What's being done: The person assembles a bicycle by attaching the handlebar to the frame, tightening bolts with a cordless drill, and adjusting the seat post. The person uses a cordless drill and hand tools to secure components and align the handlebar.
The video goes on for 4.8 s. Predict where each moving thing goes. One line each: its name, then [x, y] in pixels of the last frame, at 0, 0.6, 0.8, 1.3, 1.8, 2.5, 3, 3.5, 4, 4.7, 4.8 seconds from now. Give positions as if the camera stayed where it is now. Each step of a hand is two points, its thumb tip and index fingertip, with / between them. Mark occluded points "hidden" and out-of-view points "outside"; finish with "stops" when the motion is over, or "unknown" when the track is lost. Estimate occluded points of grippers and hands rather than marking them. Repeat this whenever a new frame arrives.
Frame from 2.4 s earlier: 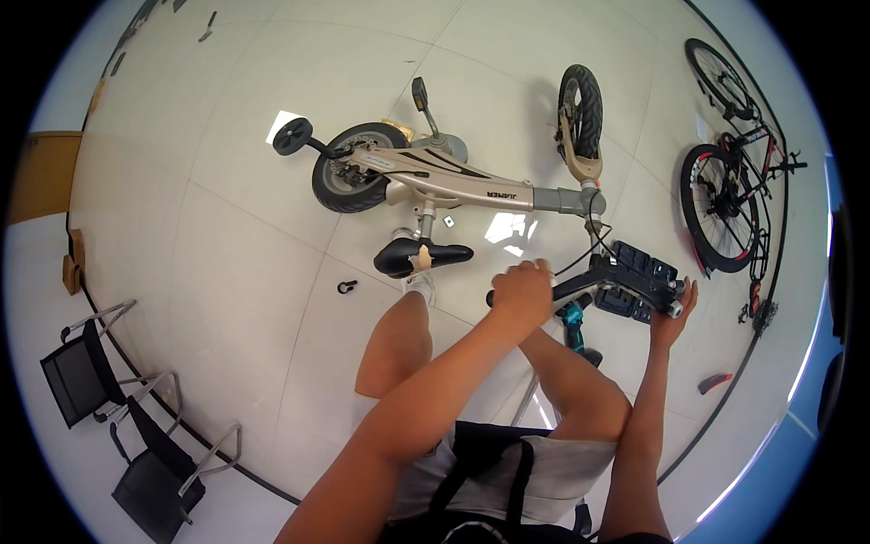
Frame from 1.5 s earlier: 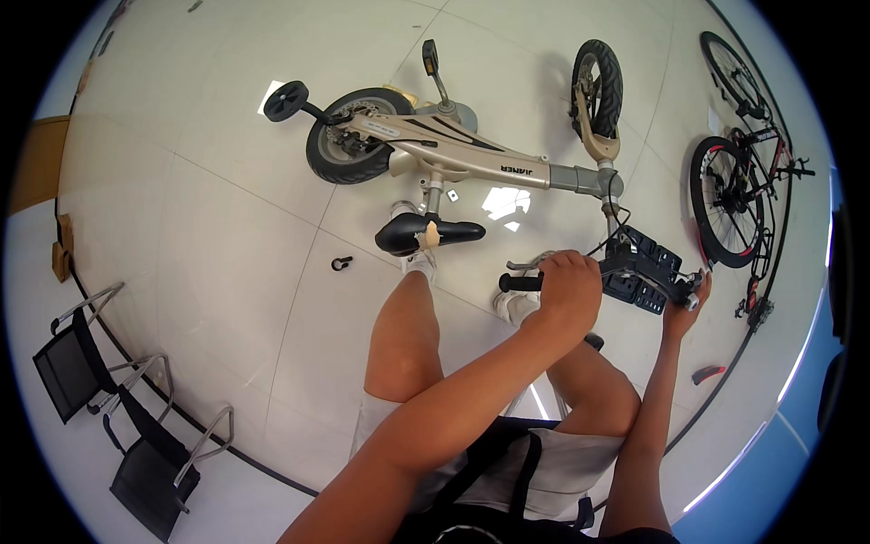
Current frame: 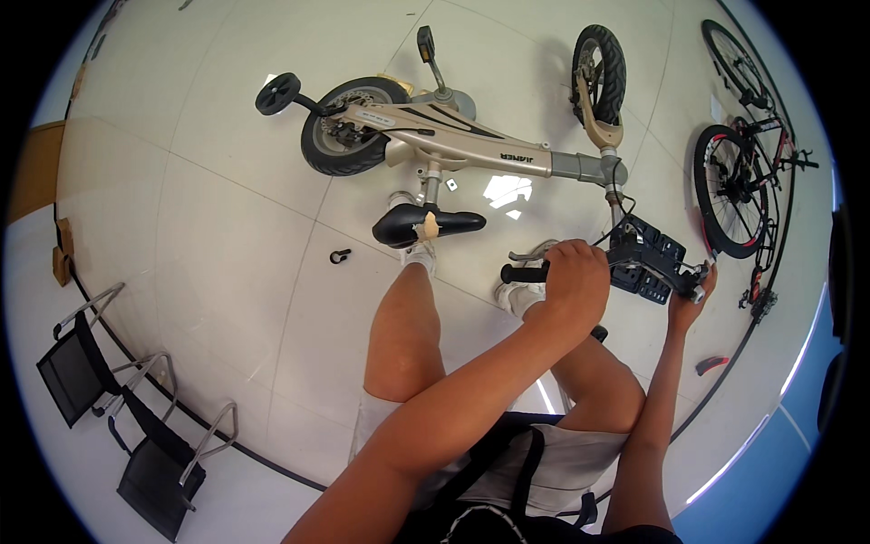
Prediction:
beige children's bicycle: [487, 152] [486, 152] [488, 150] [487, 151] [495, 151] [498, 155] [507, 167] [484, 126] [487, 167] [487, 146] [490, 140]
left hand: [585, 280]/[581, 255] [582, 282]/[580, 255] [583, 283]/[580, 255] [585, 283]/[581, 259] [588, 286]/[580, 259] [576, 268]/[588, 244] [609, 260]/[638, 252] [547, 215]/[570, 197] [463, 170]/[503, 152] [551, 153]/[557, 146] [558, 165]/[562, 152]
right hand: [685, 278]/[710, 262] [685, 280]/[707, 261] [684, 280]/[706, 261] [683, 281]/[704, 264] [679, 281]/[704, 265] [655, 292]/[685, 280] [603, 313]/[618, 308] [660, 329]/[669, 322] [639, 363]/[690, 321] [581, 333]/[621, 318] [568, 332]/[607, 318]

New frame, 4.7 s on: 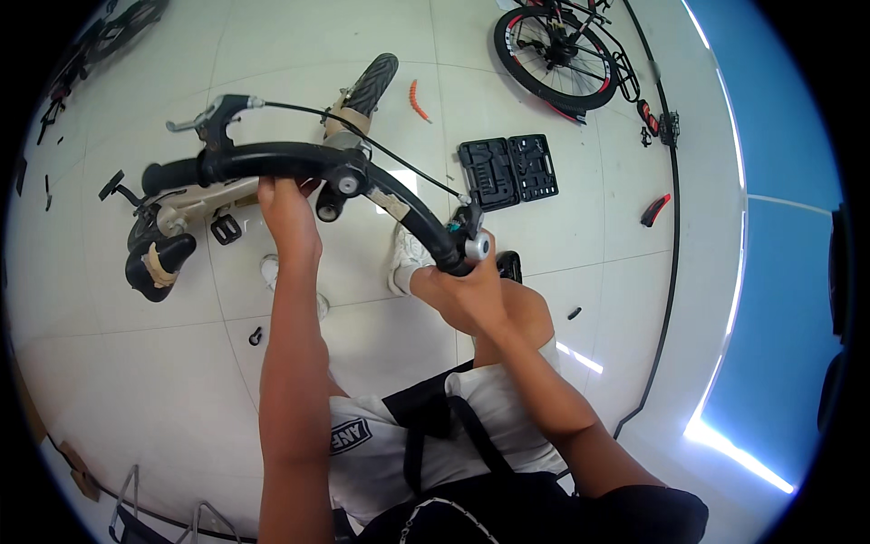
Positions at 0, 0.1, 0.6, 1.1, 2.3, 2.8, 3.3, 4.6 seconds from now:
beige children's bicycle: [238, 190] [235, 186] [244, 186] [270, 163] [281, 173] [324, 157] [294, 164] [233, 214]
teal cordless drill: [472, 249] [472, 249] [472, 249] [472, 249] [472, 249] [464, 229] [469, 213] [412, 244]
small screwdriver bit: hidden hidden hidden hidden hidden [466, 203] hidden [383, 246]
left hand: [283, 159]/[294, 148] [291, 164]/[297, 150] [319, 201]/[345, 196] [222, 195]/[218, 167] [311, 156]/[317, 177] [300, 179]/[305, 199] [299, 170]/[303, 181] [321, 152]/[323, 169]
right hand: [426, 270]/[468, 232] [414, 277]/[457, 241] [365, 286]/[392, 258] [351, 292]/[362, 294] [469, 238]/[470, 235] [470, 258]/[477, 235] [460, 223]/[458, 227] [425, 251]/[428, 242]

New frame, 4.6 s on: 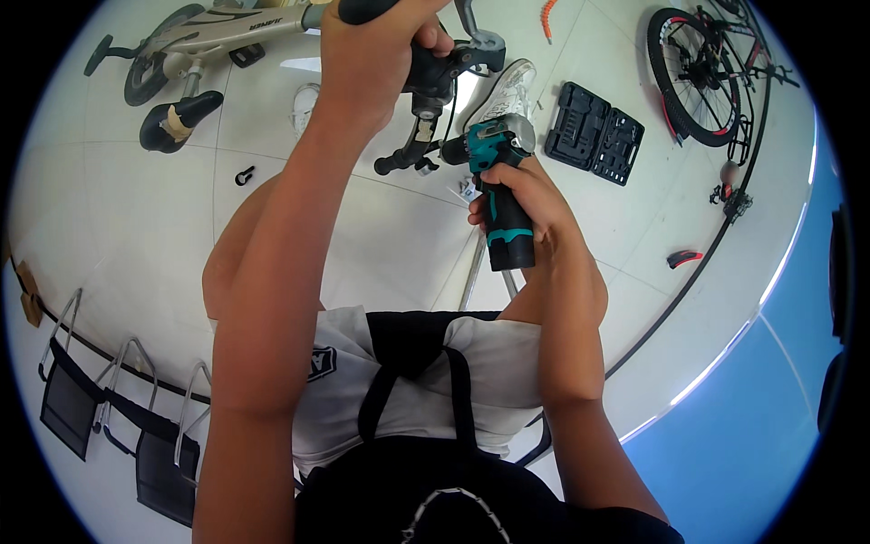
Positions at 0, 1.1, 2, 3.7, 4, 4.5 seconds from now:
beige children's bicycle: [245, 27] [257, 37] [167, 152] [165, 143] [168, 143] [174, 129]
teal cordless drill: [500, 184] [486, 177] [477, 178] [462, 168] [460, 168] [469, 170]
left hand: outside/[422, 12] outside/[408, 3] outside/[478, 25] outside outside/[484, 1] outside
right hand: [486, 181]/[492, 171] [463, 170]/[470, 178] [451, 165]/[463, 168] [440, 171]/[443, 172] [439, 171]/[441, 172] [453, 159]/[455, 159]

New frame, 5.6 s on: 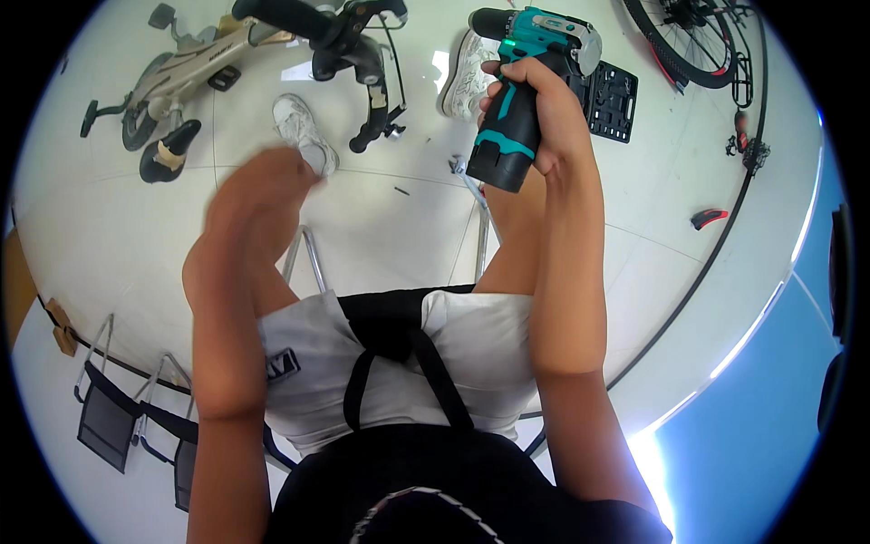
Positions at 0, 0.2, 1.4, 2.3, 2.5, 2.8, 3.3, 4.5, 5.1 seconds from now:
teal cordless drill: [523, 84] [537, 90] [486, 85] [474, 60] [421, 84] [387, 121] [386, 113] [418, 102] [405, 108]
small screwdriver bit: [401, 190] hidden hidden outside outside outside outside [343, 0] [314, 8]
left hand: [320, 174]/[304, 168] [390, 202]/[391, 198] [392, 204]/[394, 201] outside outside outside outside [415, 4]/outside [407, 28]/[403, 0]
right hand: [505, 67]/[485, 68] [521, 72]/[501, 74] [476, 76]/[467, 78] [491, 44]/[423, 41] [435, 98]/[380, 101] [400, 133]/[352, 143] [399, 121]/[363, 130] [438, 103]/[380, 112] [423, 122]/[376, 120]

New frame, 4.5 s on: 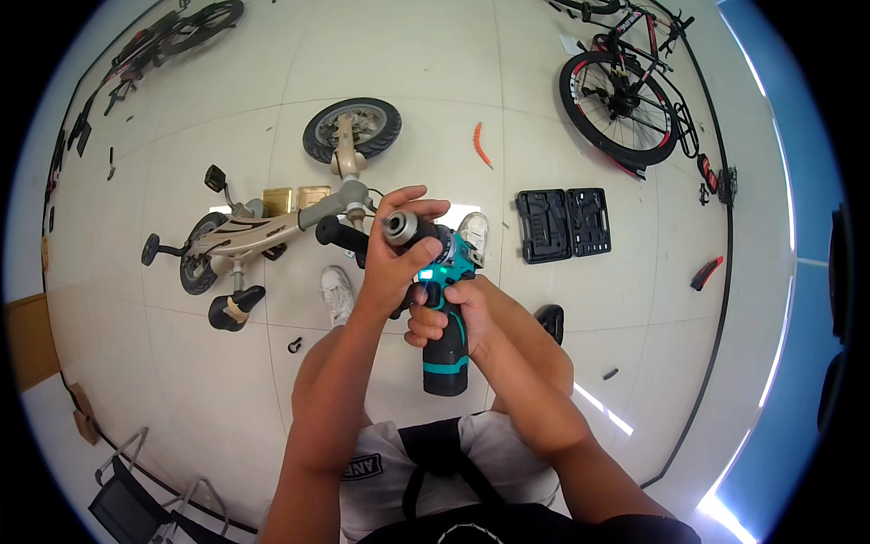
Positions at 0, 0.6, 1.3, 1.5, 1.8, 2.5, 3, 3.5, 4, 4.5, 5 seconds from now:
beige children's bicycle: [273, 230] [273, 230] [273, 230] [273, 230] [273, 230] [269, 231] [272, 236] [295, 239] [292, 240] [291, 207] [239, 228]
teal cordless drill: [443, 292] [438, 297] [439, 292] [437, 289] [442, 285] [514, 236] [496, 226] [485, 205] [511, 205] [513, 214] [519, 225]
small screwdriver bit: [387, 222] [372, 228] [380, 221] [378, 216] [385, 215] [502, 148] [490, 143] [481, 131] [510, 129] [508, 97] [502, 97]
left hand: [434, 239]/[425, 194] [431, 251]/[425, 229] [440, 239]/[431, 221] [438, 232]/[430, 216] [445, 236]/[437, 216] [241, 296]/[248, 295] [206, 325]/[218, 324] [240, 328]/[238, 324] [251, 336]/[261, 334] [233, 329]/[263, 324] [178, 317]/[203, 326]
right hand: [454, 289]/[422, 298] [447, 302]/[420, 304] [445, 298]/[421, 300] [444, 292]/[418, 293] [453, 290]/[426, 294] [528, 230]/[506, 215] [522, 216]/[499, 198] [501, 192]/[481, 176] [528, 196]/[509, 180] [520, 193]/[496, 170] [506, 192]/[482, 168]

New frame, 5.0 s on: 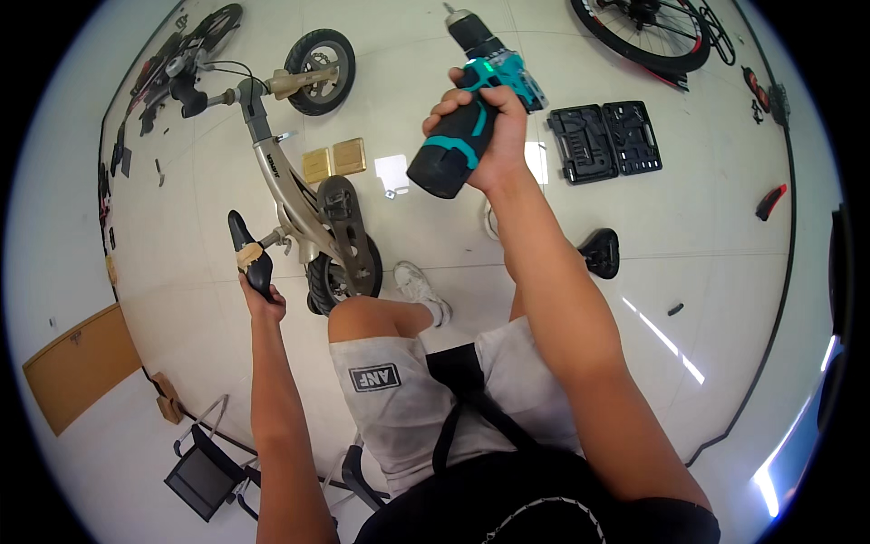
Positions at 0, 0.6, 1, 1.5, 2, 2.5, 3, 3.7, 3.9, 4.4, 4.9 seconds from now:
beige children's bicycle: [285, 188] [280, 191] [278, 193] [281, 188] [297, 182] [285, 193] [285, 178] [292, 138] [305, 135] [303, 149] [319, 155]
teal cordless drill: [476, 106] [450, 104] [416, 118] [405, 125] [426, 123] [650, 207] [555, 192] [536, 208] [543, 215] stops
small screwdriver bit: [447, 7] [423, 22] [410, 26] [394, 31] [377, 37] [609, 70] [557, 143] [533, 175] [532, 170] [532, 170] hidden
left hand: [236, 273]/[260, 278] [241, 279]/[267, 285] [236, 280]/[237, 280] [241, 254]/[245, 271] [290, 235]/[259, 250] [285, 229]/[258, 245] [277, 242]/[258, 251] [284, 209]/[265, 228] [298, 189]/[293, 200] [308, 189]/[290, 206] [326, 188]/[325, 195]
right hand: [483, 89]/[456, 73] [483, 89]/[452, 75] [454, 97]/[422, 92] [440, 100]/[410, 98] [448, 98]/[423, 91] [655, 189]/[623, 163] [560, 211]/[571, 202] [540, 214]/[553, 198] [492, 183]/[497, 182] [340, 184]/[353, 201] [337, 200]/[354, 221]

